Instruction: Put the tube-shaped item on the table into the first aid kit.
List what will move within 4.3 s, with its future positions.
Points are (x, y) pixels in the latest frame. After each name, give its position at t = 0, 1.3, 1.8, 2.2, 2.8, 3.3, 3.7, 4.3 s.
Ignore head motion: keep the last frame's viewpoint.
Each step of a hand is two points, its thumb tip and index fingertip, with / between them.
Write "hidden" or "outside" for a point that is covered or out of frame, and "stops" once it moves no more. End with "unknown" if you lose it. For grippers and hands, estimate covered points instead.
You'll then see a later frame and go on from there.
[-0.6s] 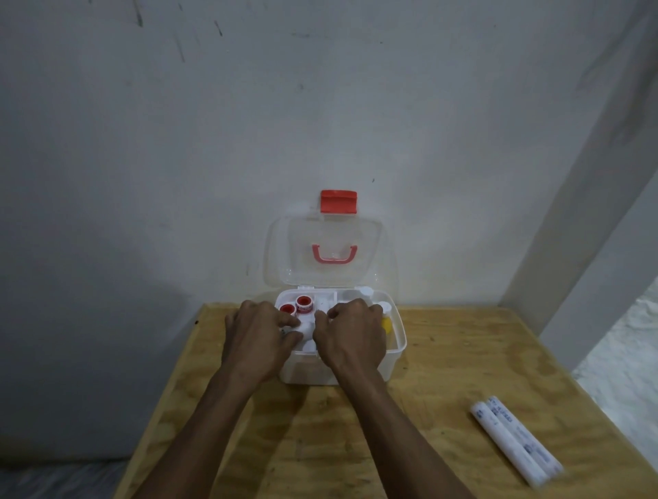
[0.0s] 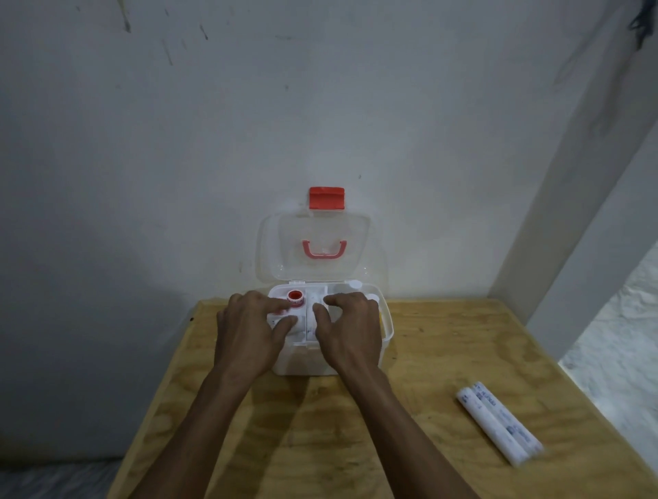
white wrapped bandage roll: (491, 426) (489, 429) (472, 430) (469, 399) (384, 333) (366, 306) (365, 319) (365, 327)
white wrapped bandage roll with blue print: (508, 419) (518, 420) (524, 423) (520, 404) (434, 333) (393, 306) (385, 319) (380, 327)
left hand: (294, 315)/(286, 299) (485, 400)/(475, 388) (486, 401)/(480, 389) (474, 378)/(479, 358) (379, 314)/(376, 300) (363, 292)/(361, 278) (372, 318)/(370, 307) (365, 323)/(365, 309)
right hand: (316, 301)/(326, 294) (500, 392)/(492, 374) (496, 389)/(491, 379) (503, 377)/(506, 359) (434, 315)/(439, 301) (394, 292)/(397, 281) (382, 314)/(383, 303) (381, 322)/(380, 316)

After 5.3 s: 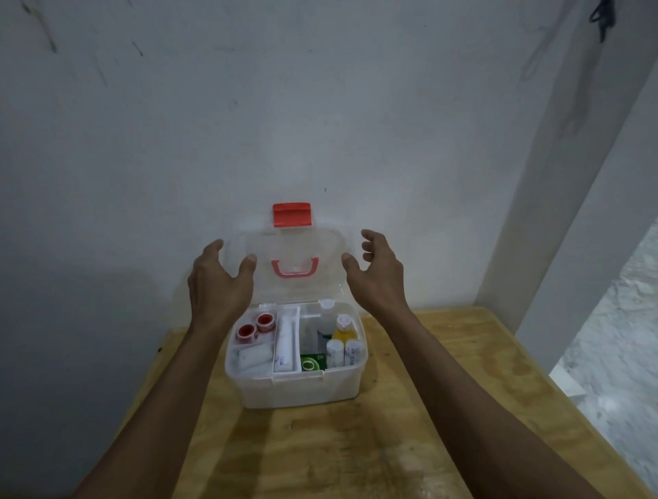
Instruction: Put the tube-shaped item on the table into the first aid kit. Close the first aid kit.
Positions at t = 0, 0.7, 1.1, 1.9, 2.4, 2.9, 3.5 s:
clear first aid kit lid with red handle and latch: (294, 262) (294, 274) (295, 300) (298, 331) (299, 340) (298, 339) (293, 322)
left hand: (251, 253)/(218, 238) (231, 257)/(227, 258) (241, 320)/(219, 294) (261, 352)/(248, 327) (289, 364)/(266, 325) (290, 374)/(268, 331) (279, 354)/(248, 312)
right hand: (347, 252)/(365, 229) (353, 256)/(358, 247) (353, 313)/(365, 287) (338, 349)/(346, 327) (311, 366)/(326, 322) (312, 374)/(325, 329) (302, 346)/(329, 300)

